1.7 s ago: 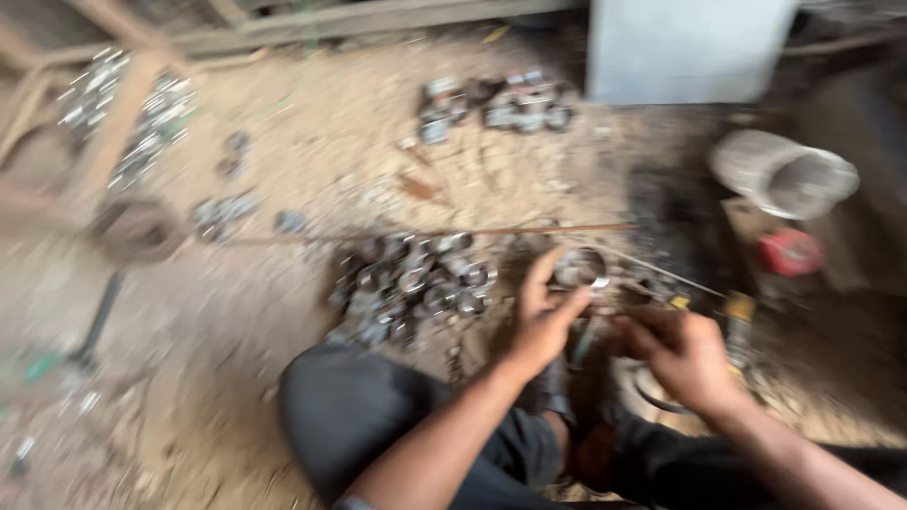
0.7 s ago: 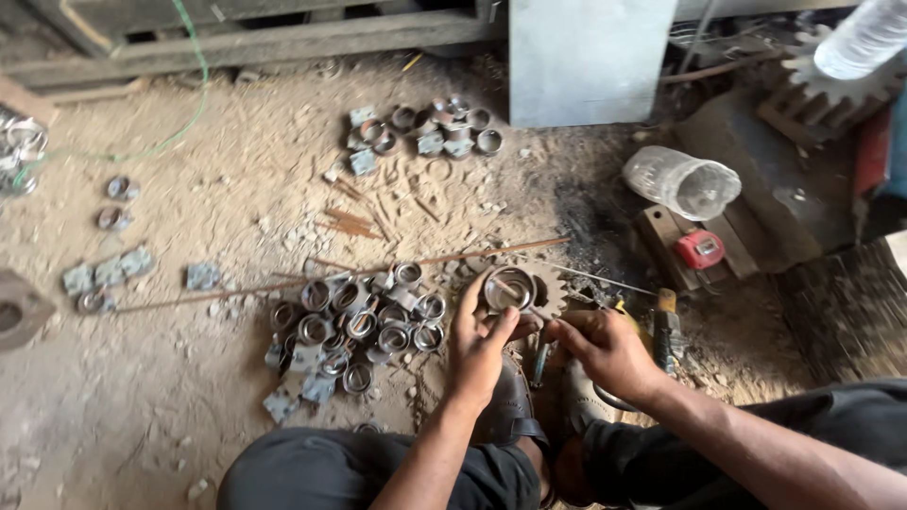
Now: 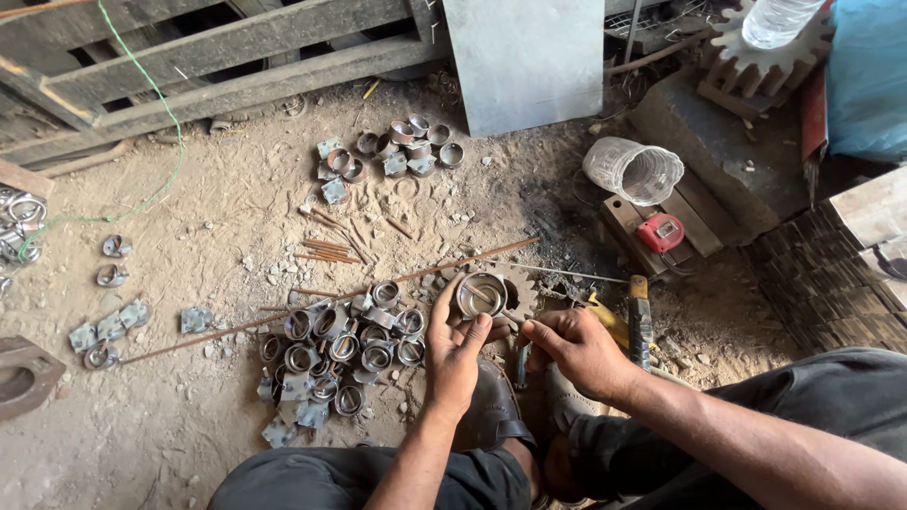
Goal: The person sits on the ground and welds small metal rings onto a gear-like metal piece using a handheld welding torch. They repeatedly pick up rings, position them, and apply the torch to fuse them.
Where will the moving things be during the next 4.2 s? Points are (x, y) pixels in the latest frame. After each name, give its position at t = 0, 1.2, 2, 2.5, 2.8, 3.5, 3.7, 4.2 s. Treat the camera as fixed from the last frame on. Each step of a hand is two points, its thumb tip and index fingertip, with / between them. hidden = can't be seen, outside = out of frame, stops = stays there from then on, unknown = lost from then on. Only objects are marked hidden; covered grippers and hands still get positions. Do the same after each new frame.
metal ring with bracket plate: (482, 295) (479, 296) (481, 298) (480, 315) (468, 281) (495, 302) (498, 298) (489, 304)
left hand: (484, 315)/(463, 275) (486, 317)/(462, 274) (488, 319)/(466, 274) (488, 317)/(469, 289) (473, 286)/(458, 260) (492, 304)/(494, 289) (489, 296)/(485, 282) (492, 310)/(469, 287)
right hand: (525, 326)/(523, 350) (526, 326)/(520, 349) (528, 328)/(529, 347) (525, 348)/(534, 348) (543, 323)/(540, 309) (551, 313)/(544, 307) (552, 315)/(546, 307) (547, 324)/(544, 318)

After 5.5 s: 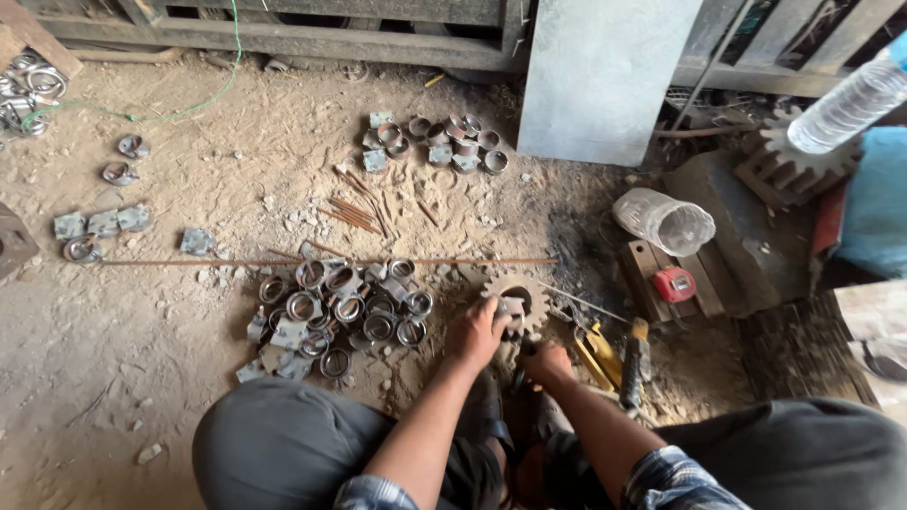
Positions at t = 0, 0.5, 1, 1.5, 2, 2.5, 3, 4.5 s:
dark metal striking bar: (522, 364) (575, 268) (562, 279) (561, 290) (552, 302) (571, 267) (571, 263) (539, 289)
right hand: (516, 354)/(529, 358) (573, 281)/(587, 266) (563, 287)/(566, 280) (561, 293)/(563, 287) (551, 289)/(552, 286) (575, 275)/(570, 266) (570, 278)/(563, 272) (543, 292)/(544, 285)

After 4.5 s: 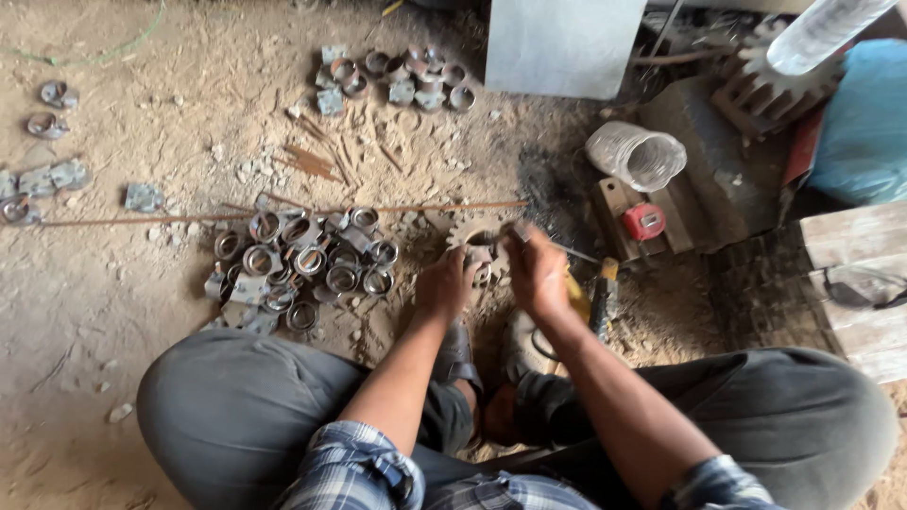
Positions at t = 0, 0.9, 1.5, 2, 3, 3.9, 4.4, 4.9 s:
metal ring with bracket plate: (476, 256) (468, 238) (484, 236) (489, 237) (489, 238) (459, 245) (463, 256) (468, 251)
dark metal striking bar: (503, 234) (511, 300) (501, 319) stops
left hand: (478, 262)/(465, 243) (465, 247)/(464, 238) (478, 245)/(482, 233) (483, 246)/(486, 231) (489, 253)/(482, 231) (453, 244)/(446, 245) (460, 261)/(447, 259) (465, 258)/(455, 255)
right hand: (507, 237)/(508, 229) (523, 275)/(530, 285) (514, 260)/(510, 252) (514, 263)/(517, 265) (515, 263)/(515, 270) (541, 245)/(530, 248) (531, 246)/(522, 247) (502, 274)/(512, 252)

